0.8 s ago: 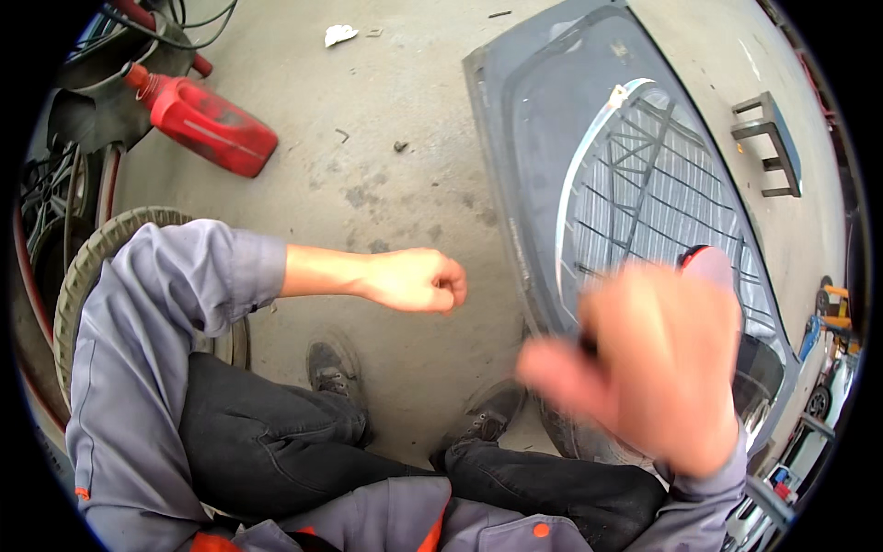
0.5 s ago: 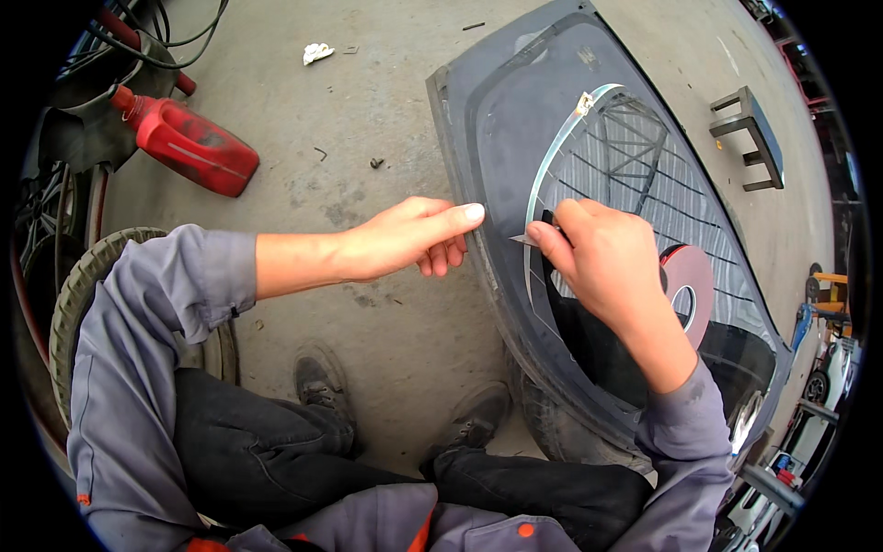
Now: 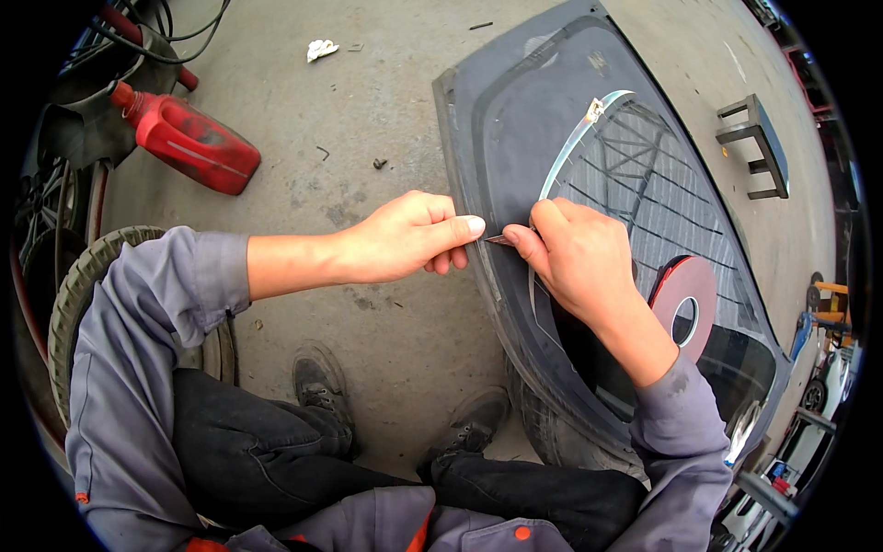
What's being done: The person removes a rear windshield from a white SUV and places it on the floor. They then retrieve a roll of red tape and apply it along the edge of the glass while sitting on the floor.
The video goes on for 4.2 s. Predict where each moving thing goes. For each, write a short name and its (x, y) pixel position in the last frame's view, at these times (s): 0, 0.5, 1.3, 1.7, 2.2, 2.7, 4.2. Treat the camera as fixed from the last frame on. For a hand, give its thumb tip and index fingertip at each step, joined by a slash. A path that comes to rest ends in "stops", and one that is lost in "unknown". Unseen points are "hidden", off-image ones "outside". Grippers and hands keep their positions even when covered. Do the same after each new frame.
small metal knife blade: (498, 240) (489, 237) (485, 242) (486, 253) (489, 267) (493, 284) (504, 297)
left hand: (481, 224)/(458, 253) (481, 224)/(461, 250) (484, 227)/(459, 250) (481, 225)/(455, 249) (480, 226)/(454, 250) (479, 225)/(455, 248) (479, 298)/(481, 294)
right hand: (510, 237)/(550, 237) (504, 233)/(544, 233) (500, 237)/(543, 237) (502, 249)/(544, 247) (505, 263)/(548, 261) (510, 280)/(551, 280) (516, 295)/(560, 292)

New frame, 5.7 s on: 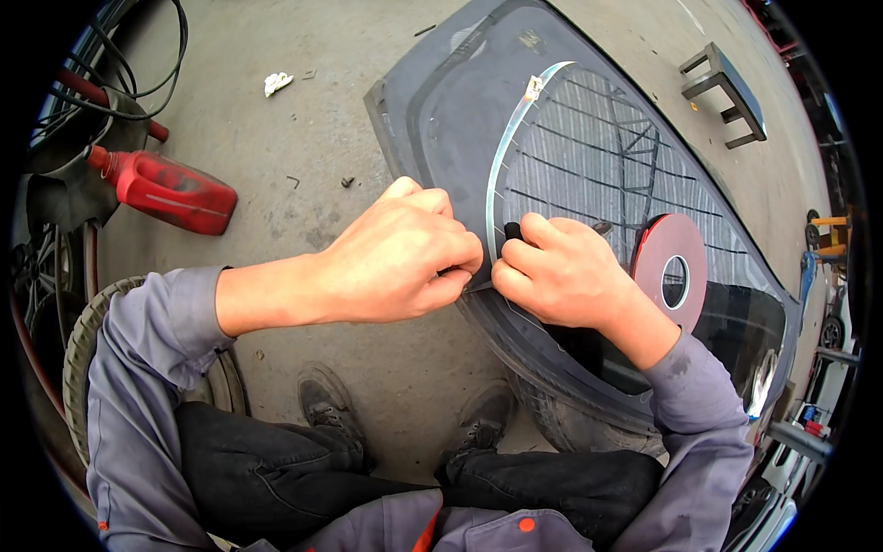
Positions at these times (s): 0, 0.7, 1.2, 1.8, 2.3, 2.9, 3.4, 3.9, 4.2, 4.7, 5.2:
small metal knife blade: (481, 287) (476, 288) (477, 290) (483, 287) (485, 287) (484, 290) (480, 288) (506, 270) (531, 249) (481, 272) (475, 285)
left hand: (449, 276)/(454, 274) (441, 275)/(435, 280) (451, 270)/(451, 274) (452, 270)/(448, 277) (450, 269)/(446, 276) (449, 269)/(444, 274) (456, 269)/(450, 275) (464, 276)/(460, 277) (474, 269)/(468, 272) (404, 357)/(404, 347) (440, 285)/(454, 272)
right hand: (519, 286)/(526, 276) (520, 279)/(527, 274) (518, 279)/(526, 276) (524, 279)/(531, 274) (526, 277)/(534, 275) (523, 283)/(530, 278) (524, 282)/(528, 276) (539, 269)/(554, 266) (551, 257)/(579, 248) (496, 278)/(528, 264) (490, 290)/(525, 274)

